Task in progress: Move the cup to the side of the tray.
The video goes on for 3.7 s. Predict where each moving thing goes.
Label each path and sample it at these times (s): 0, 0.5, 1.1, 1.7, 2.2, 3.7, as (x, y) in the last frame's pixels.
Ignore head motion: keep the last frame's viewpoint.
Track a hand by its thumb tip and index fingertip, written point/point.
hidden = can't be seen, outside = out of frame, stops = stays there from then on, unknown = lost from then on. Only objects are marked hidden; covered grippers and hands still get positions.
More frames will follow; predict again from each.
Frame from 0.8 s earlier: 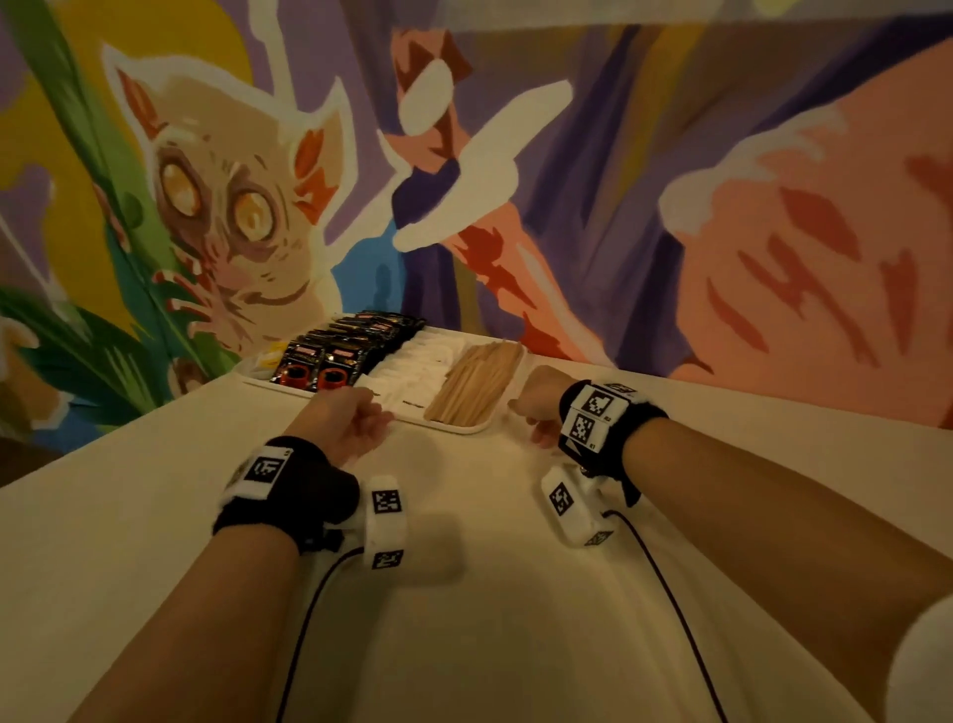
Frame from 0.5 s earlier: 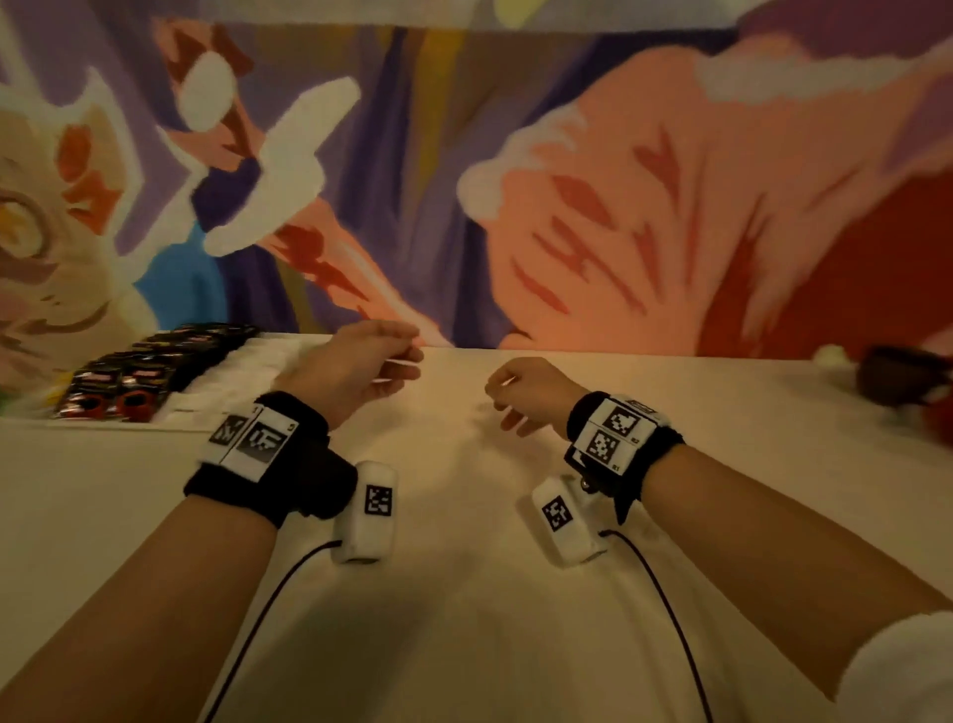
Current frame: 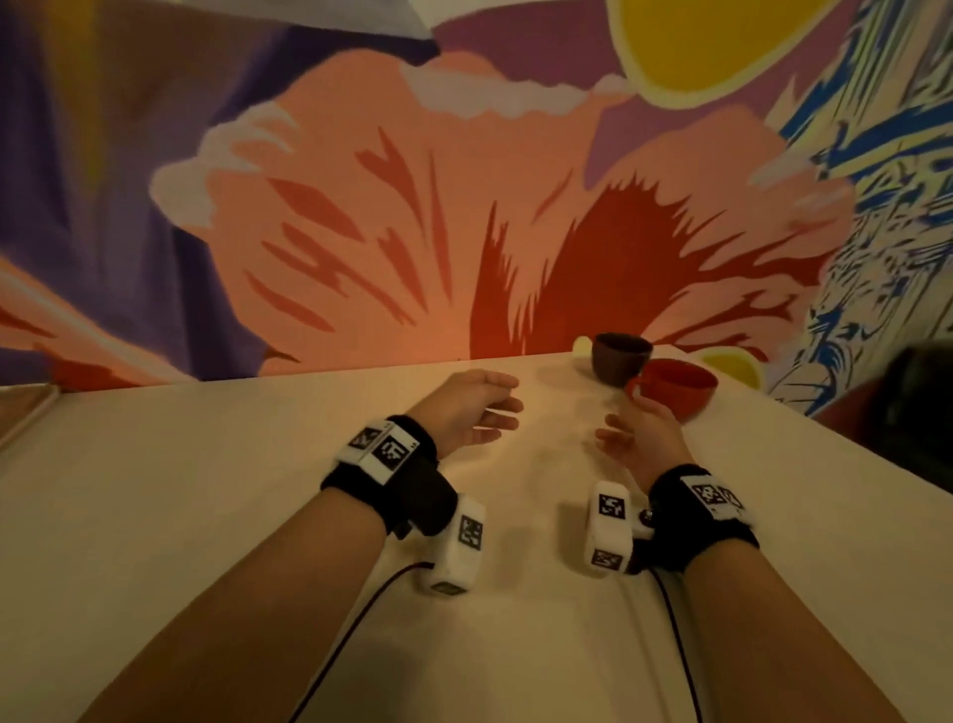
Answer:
red cup: (677, 388) (672, 393) (537, 386) (535, 392) (416, 380) (82, 446)
dark brown cup: (621, 358) (621, 358) (621, 358) (624, 360) (554, 357) (93, 373)
left hand: (505, 387)/(518, 384) (548, 400)/(559, 392) (515, 391)/(524, 398) (508, 388)/(517, 399) (368, 382)/(380, 395) outside
right hand: (615, 404)/(620, 399) (603, 399)/(610, 383) (554, 414)/(541, 408) (641, 352)/(655, 372) (544, 369)/(549, 370) (44, 404)/(64, 400)

